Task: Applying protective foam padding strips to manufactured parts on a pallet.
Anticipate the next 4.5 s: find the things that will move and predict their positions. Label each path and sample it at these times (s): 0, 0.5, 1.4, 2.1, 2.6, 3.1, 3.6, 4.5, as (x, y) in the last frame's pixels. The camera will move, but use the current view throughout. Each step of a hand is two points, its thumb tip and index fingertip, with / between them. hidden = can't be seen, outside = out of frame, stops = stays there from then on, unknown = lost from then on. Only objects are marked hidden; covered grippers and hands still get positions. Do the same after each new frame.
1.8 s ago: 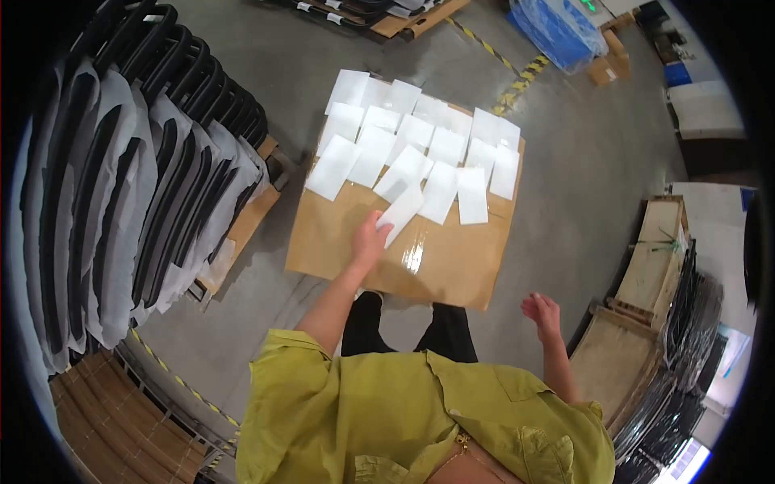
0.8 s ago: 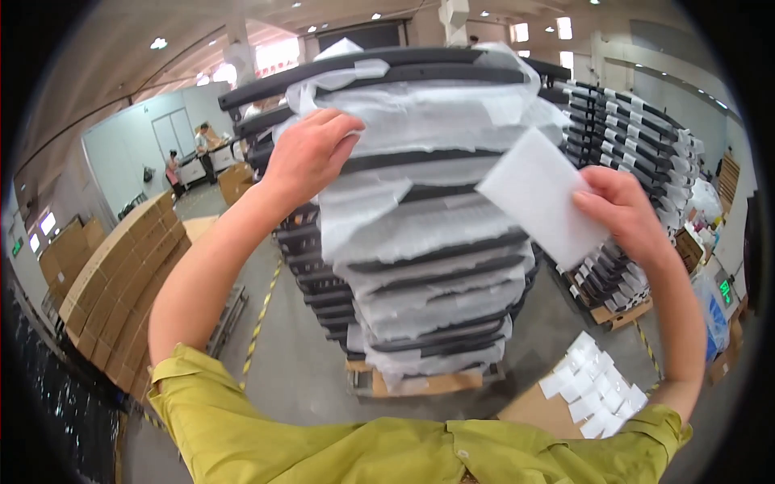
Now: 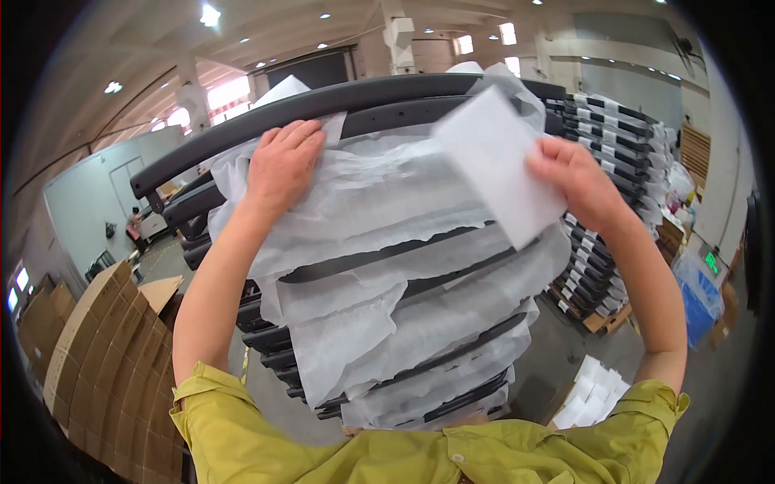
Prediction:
white foam pad: (499, 165) (422, 96) (408, 108) (417, 121) (404, 199) (363, 158) (346, 152) (342, 119)
left hand: (320, 147)/(322, 134) (307, 145)/(312, 137) (290, 122)/(288, 108) (342, 123)/(319, 132) (334, 112)/(340, 117) (335, 106)/(329, 109) (326, 96)/(321, 102) (331, 136)/(328, 114)
right hand: (530, 161)/(519, 171) (437, 103)/(416, 100) (431, 111)/(417, 109) (436, 121)/(419, 116) (422, 182)/(415, 188) (371, 145)/(367, 147) (350, 179)/(355, 194) (351, 95)/(342, 114)

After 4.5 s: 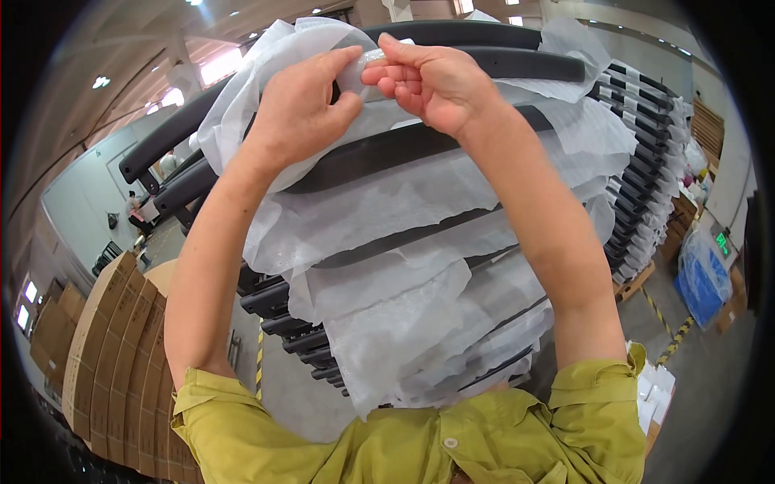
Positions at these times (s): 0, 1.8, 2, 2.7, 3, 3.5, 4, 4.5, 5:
white foam pad: hidden (591, 390) (580, 387) (598, 131) (522, 119) (509, 109) (528, 47) (528, 60) (531, 54)
right hand: (391, 37)/(378, 60) (574, 396)/(573, 392) (573, 390)/(572, 390) (620, 96)/(591, 94) (517, 91)/(511, 95) (526, 144)/(516, 146) (539, 82)/(535, 96) (503, 85)/(506, 104) (551, 98)/(553, 113)

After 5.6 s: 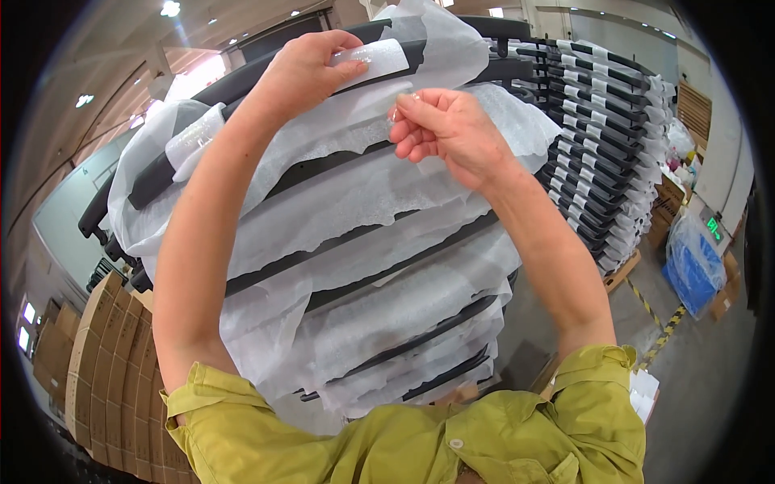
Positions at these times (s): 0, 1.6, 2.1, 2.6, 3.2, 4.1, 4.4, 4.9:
white foam pad: (373, 63) hidden hidden hidden hidden (351, 73) stops
white foam pad: (581, 394) (581, 394) (577, 394) (582, 367) (404, 403) (322, 233) (301, 216) (280, 220)
right hand: (404, 88)/(394, 111) (556, 422)/(549, 429) (562, 409)/(572, 411) (560, 382)/(559, 380) (448, 395)/(448, 376) (343, 235)/(349, 232) (304, 203)/(308, 199) (287, 248)/(288, 247)

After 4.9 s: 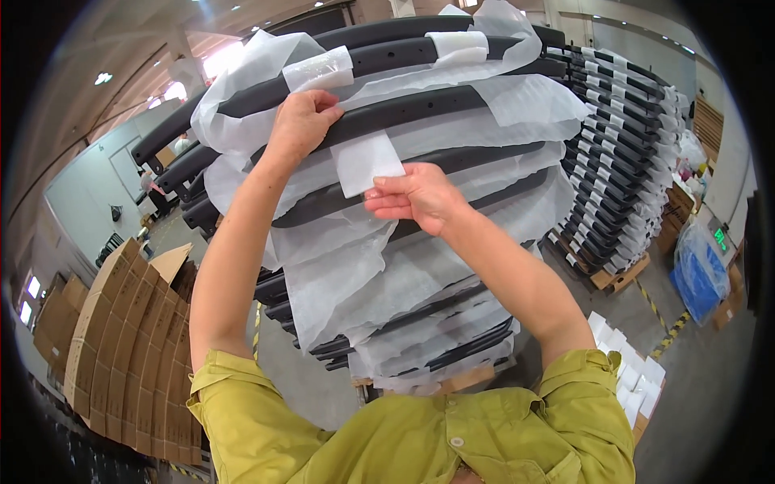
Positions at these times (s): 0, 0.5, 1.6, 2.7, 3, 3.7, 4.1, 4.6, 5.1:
white foam pad: (366, 161) (355, 153) (360, 149) (353, 118) (340, 126) (356, 123) (360, 126) hidden hidden
white foam pad: (606, 383) (606, 383) (606, 383) (606, 383) (606, 383) (606, 383) (606, 383) (606, 383) (586, 397)
left hand: (337, 110)/(335, 102) (336, 110)/(330, 106) (344, 110)/(347, 102) (345, 125)/(339, 108) (347, 142)/(344, 109) (328, 103)/(341, 95) (327, 104)/(341, 101) unknown
right hand: (378, 180)/(374, 182) (362, 157)/(361, 161) (361, 165)/(361, 170) (356, 109)/(356, 123) (357, 101)/(355, 116) (364, 121)/(374, 109) (487, 96)/(500, 85) (646, 370)/(645, 375) (582, 399)/(588, 409)

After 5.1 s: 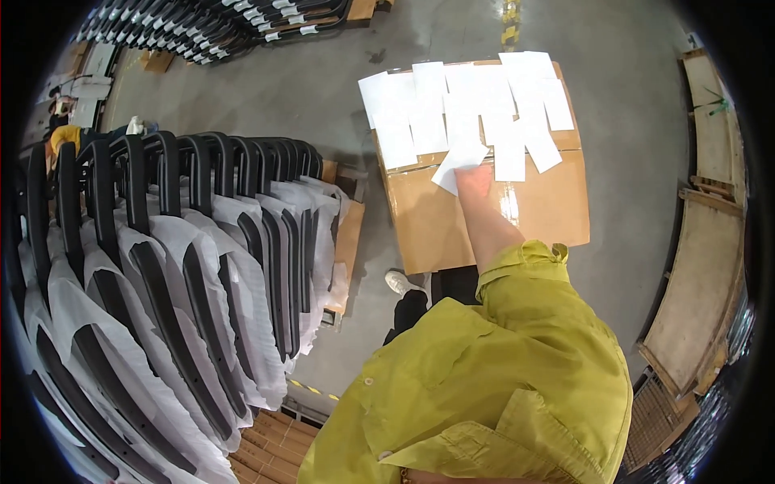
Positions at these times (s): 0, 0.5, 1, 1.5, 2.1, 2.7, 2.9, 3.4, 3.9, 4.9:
white foam pad: (459, 166) (412, 208) (252, 398) (237, 447) (257, 431) (231, 454) (174, 457) (101, 433) (65, 348) (49, 382)
left hand: outside (332, 249)/(306, 220) (287, 307)/(290, 284) (236, 365)/(242, 339) (273, 377)/(271, 341) (229, 401)/(214, 381) (125, 459)/(108, 447) unknown
right hand: (458, 169)/(478, 170) (435, 200)/(432, 205) (305, 261)/(288, 235) (232, 340)/(206, 360) (233, 285)/(233, 279) (240, 372)/(230, 360) (167, 398)/(169, 386) (87, 432)/(84, 411) (60, 377)/(59, 357) (61, 396)/(64, 390)

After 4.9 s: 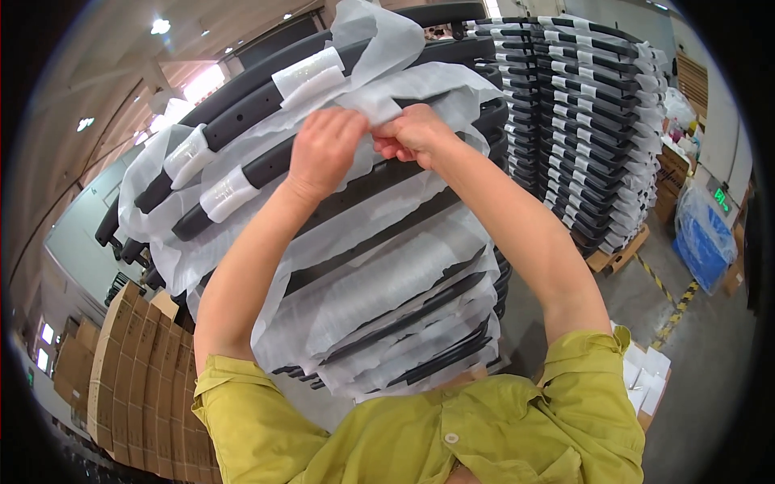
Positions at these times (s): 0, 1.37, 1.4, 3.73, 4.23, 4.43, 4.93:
white foam pad: (378, 115) (355, 125) (355, 125) hidden hidden hidden (339, 130)
white foam pad: hidden hidden hidden (605, 416) (507, 383) (433, 401) (323, 295)
right hand: (374, 130)/(378, 139) (371, 107)/(369, 116) (370, 107)/(368, 116) (600, 416)/(602, 421) (525, 401)/(526, 395) (468, 404)/(471, 378) (341, 292)/(344, 285)

